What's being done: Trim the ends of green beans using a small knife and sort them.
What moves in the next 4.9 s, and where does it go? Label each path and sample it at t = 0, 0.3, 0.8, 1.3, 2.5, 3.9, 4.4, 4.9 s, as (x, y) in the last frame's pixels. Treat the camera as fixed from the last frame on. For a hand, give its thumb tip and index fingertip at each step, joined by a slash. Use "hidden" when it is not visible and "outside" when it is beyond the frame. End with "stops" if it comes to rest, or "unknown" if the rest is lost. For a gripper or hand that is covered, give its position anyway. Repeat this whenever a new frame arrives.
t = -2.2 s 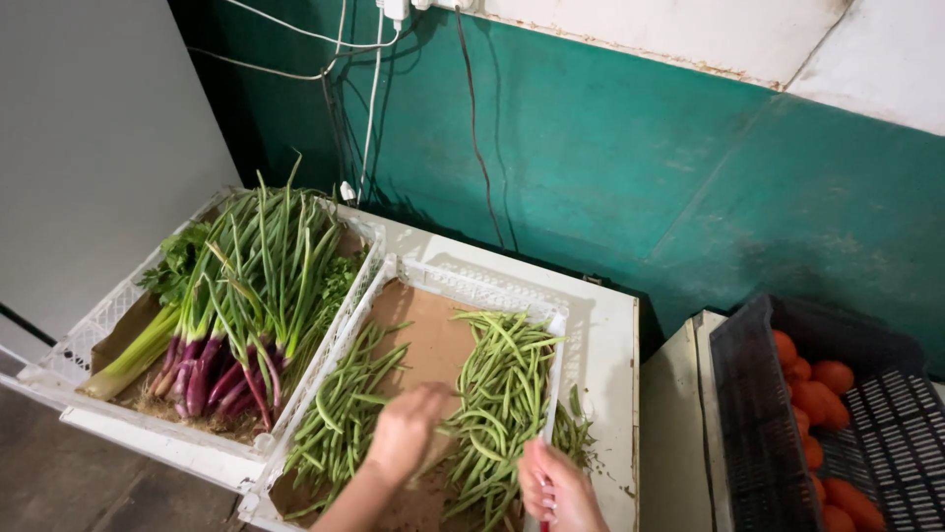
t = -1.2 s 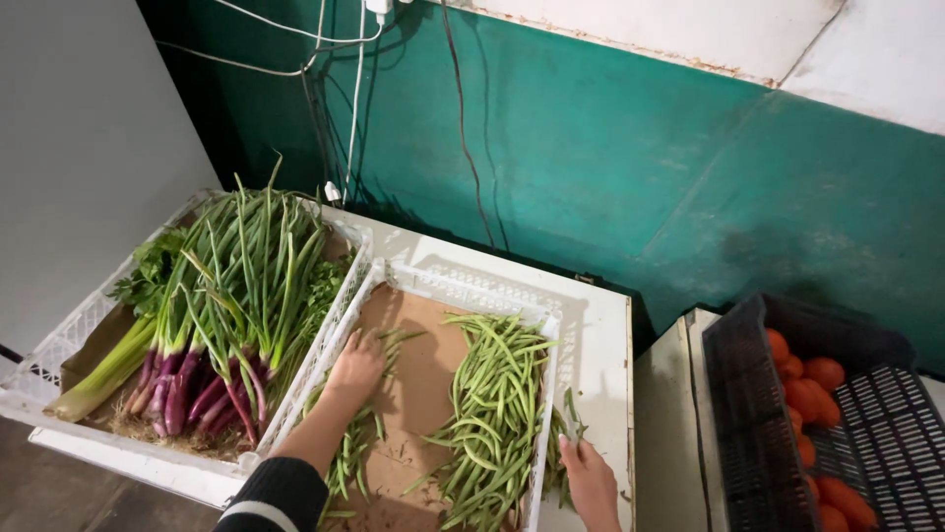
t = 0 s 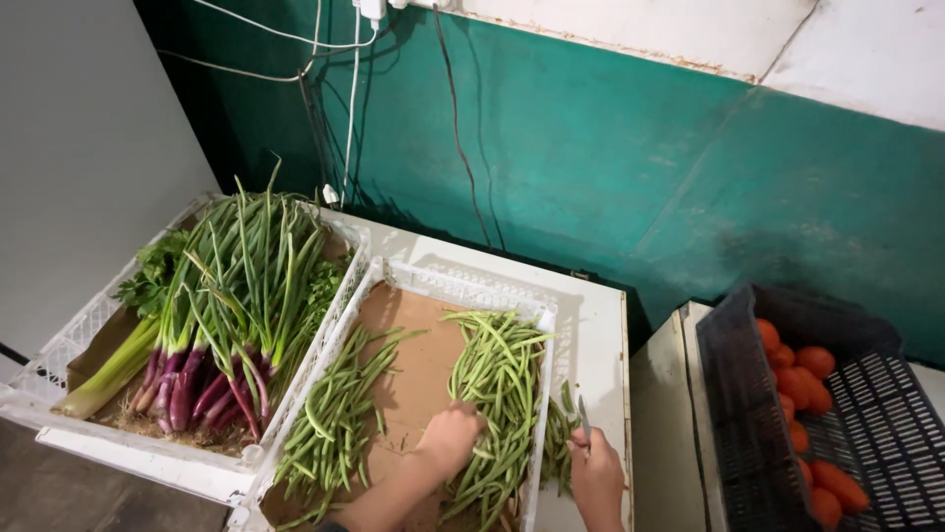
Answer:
small red-handled knife: (585, 423) (566, 421) (557, 413) (562, 407) (560, 417) (529, 440) (539, 436) (572, 427)
curved green bean: hidden (477, 403) (507, 396) (516, 418) (503, 420) (489, 426) (500, 436) (490, 414)
left hand: (471, 436)/(476, 432) (476, 411)/(473, 402) (495, 418)/(490, 408) (510, 429)/(510, 421) (502, 426)/(504, 417) (488, 449)/(470, 442) (486, 448)/(468, 440) (479, 422)/(470, 434)
right hand: (573, 442)/(580, 437) (543, 438)/(555, 427) (533, 424)/(534, 403) (533, 415)/(532, 410) (531, 430)/(526, 429) (502, 441)/(504, 403) (511, 446)/(513, 437) (568, 443)/(579, 407)

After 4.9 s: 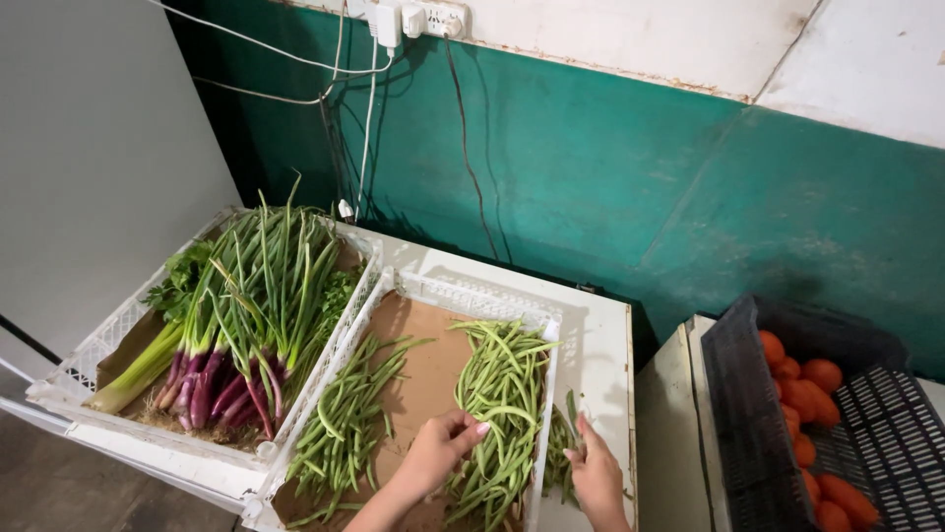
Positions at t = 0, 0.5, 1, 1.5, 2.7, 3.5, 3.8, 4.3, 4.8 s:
small red-handled knife: (576, 437) (565, 418) (541, 414) (559, 444) (555, 445) (595, 439) (587, 435) (549, 470) (546, 473)
curved green bean: (493, 420) (510, 421) (507, 421) (514, 434) (515, 443) hidden hidden hidden hidden
left hand: (483, 427)/(474, 439) (499, 441)/(490, 440) (490, 434)/(498, 451) (512, 465)/(520, 463) (508, 454)/(492, 458) (493, 480)/(478, 469) (489, 482)/(480, 472) (491, 451)/(492, 453) (508, 466)/(510, 478)
right hand: (571, 453)/(583, 418) (538, 424)/(537, 418) (526, 430)/(535, 420) (549, 423)/(544, 412) (532, 446)/(534, 439) (572, 444)/(582, 441) (566, 435)/(571, 430) (534, 430)/(524, 418) (533, 429)/(519, 425)

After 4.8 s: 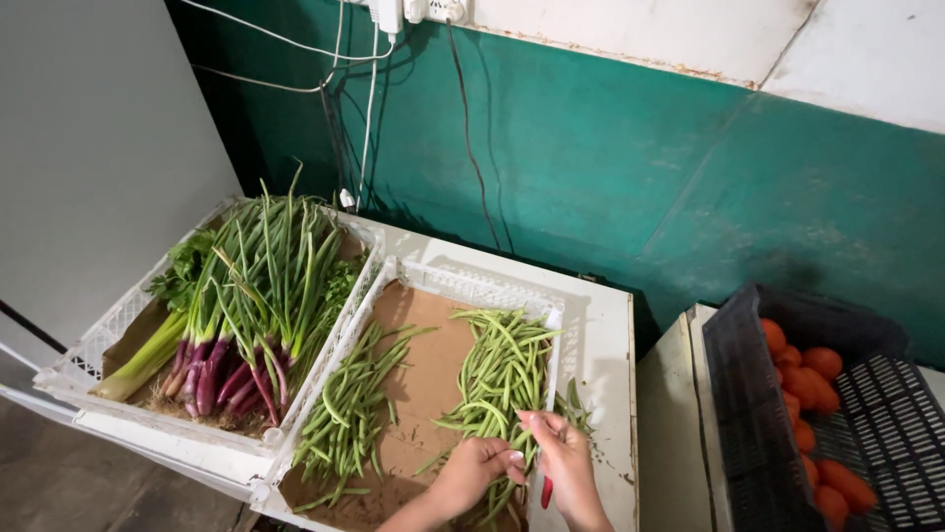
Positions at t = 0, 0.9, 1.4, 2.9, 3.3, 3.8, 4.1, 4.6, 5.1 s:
small red-handled knife: (551, 461) (563, 429) (530, 415) (587, 426) (599, 437) (572, 430) (540, 437) (536, 442) (548, 437)
green bean: (521, 440) (491, 411) (490, 411) hidden hidden hidden hidden hidden hidden
left hand: (513, 454)/(515, 466) (499, 422)/(503, 423) (488, 412)/(494, 406) (366, 345)/(364, 342) (452, 407)/(444, 404) (448, 425)/(450, 421) (483, 412)/(479, 408) (474, 391)/(465, 357) (488, 409)/(482, 401)
right hand: (538, 418)/(524, 414) (558, 414)/(550, 402) (524, 422)/(515, 435) (578, 431)/(586, 444) (583, 439)/(600, 459) (555, 435)/(561, 440) (511, 443)/(522, 405) (514, 441)/(500, 451) (530, 423)/(529, 426)

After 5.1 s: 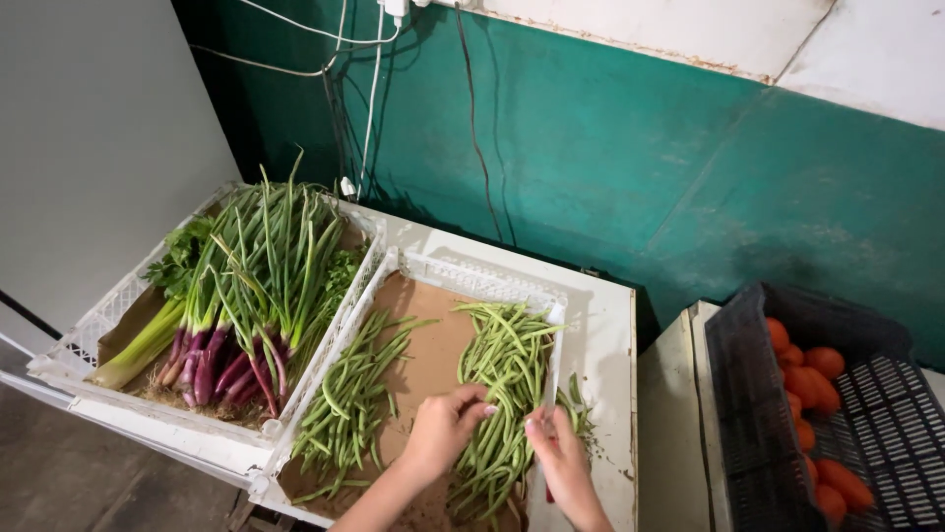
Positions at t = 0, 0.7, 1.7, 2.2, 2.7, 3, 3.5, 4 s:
small red-handled knife: (549, 436) (543, 409) (539, 449) (540, 414) (538, 445) (539, 413) (537, 411) (532, 438)
long green bean: (503, 408) (504, 418) (475, 409) (472, 414) (475, 408) (499, 418) (501, 421) (464, 398)
left hand: (489, 408)/(483, 400) (493, 429)/(495, 415) (470, 432)/(481, 407) (474, 438)/(486, 417) (466, 427)/(482, 404) (474, 423)/(489, 406) (485, 430)/(493, 411) (456, 420)/(477, 397)
right hand: (531, 421)/(529, 424) (539, 412)/(533, 433) (539, 420)/(541, 455) (540, 417)/(537, 448) (534, 423)/(537, 461) (535, 425)/(535, 440) (538, 421)/(531, 446) (537, 429)/(542, 467)

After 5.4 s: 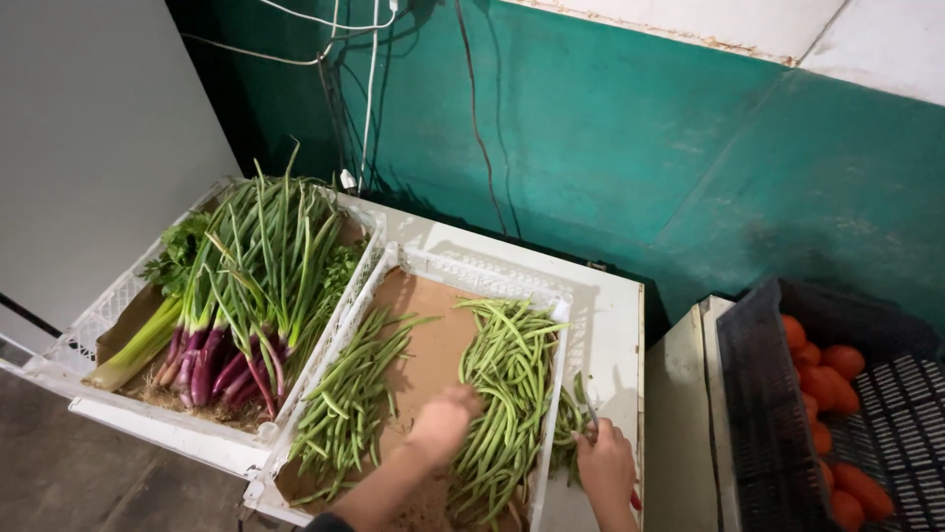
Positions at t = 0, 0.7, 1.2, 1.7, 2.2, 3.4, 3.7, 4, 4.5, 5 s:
small red-handled knife: (594, 424) (589, 419) (557, 420) (566, 434) (542, 415) (535, 418) (529, 459) (552, 409) (579, 424) (580, 425)
curved pale green bean: hidden hidden (513, 422) (493, 417) (494, 415) (491, 417) (487, 412) (402, 363) (374, 375) (347, 387)
left hand: (441, 421)/(472, 406) (477, 401)/(477, 401) (504, 434)/(502, 412) (486, 402)/(491, 399) (488, 403)/(494, 401) (490, 408)/(494, 407) (483, 398)/(489, 395) (404, 360)/(404, 355) (324, 374)/(314, 371) (346, 365)/(339, 357)
right hand: (575, 435)/(592, 432) (568, 423)/(573, 425) (537, 430)/(540, 423) (547, 437)/(545, 425) (540, 427)/(536, 445) (539, 424)/(534, 454) (525, 432)/(525, 468) (556, 415)/(549, 443) (571, 433)/(580, 449) (584, 430)/(583, 452)

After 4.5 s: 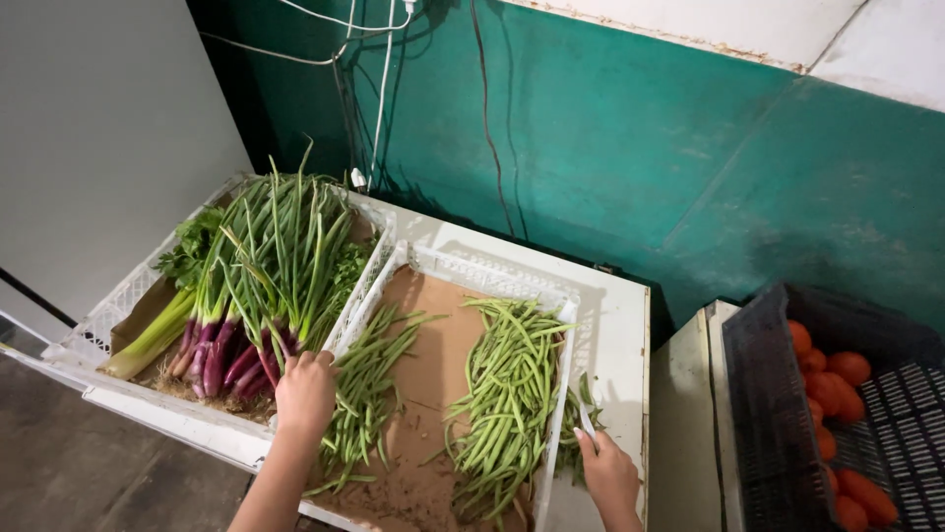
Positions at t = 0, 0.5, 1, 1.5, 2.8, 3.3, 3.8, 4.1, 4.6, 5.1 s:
small red-handled knife: (588, 424) (589, 425) (608, 425) (608, 428) (567, 453) (544, 477) (545, 489) (548, 489) (559, 464) (572, 444)
curved pale green bean: (386, 372) (359, 383) (334, 393) (334, 393) (334, 393) (334, 393) (334, 393) hidden hidden hidden
thick green bean: hidden hidden hidden hidden (539, 429) (516, 440) (378, 385) hidden hidden hidden
left hand: (337, 369)/(327, 367) (359, 361)/(352, 353) (499, 439)/(479, 433) (487, 452)/(483, 446) (525, 481)/(525, 494) (512, 466)/(517, 476) (377, 432)/(368, 422) (318, 445)/(291, 437) (360, 431)/(356, 419) (484, 440)/(469, 424)
right hand: (580, 432)/(589, 449) (593, 431)/(591, 452) (589, 438)/(606, 442) (592, 436)/(603, 439) (549, 412)/(540, 405) (514, 433)/(510, 428) (499, 440)/(499, 421) (510, 435)/(510, 424) (532, 431)/(526, 422) (556, 431)/(556, 423)

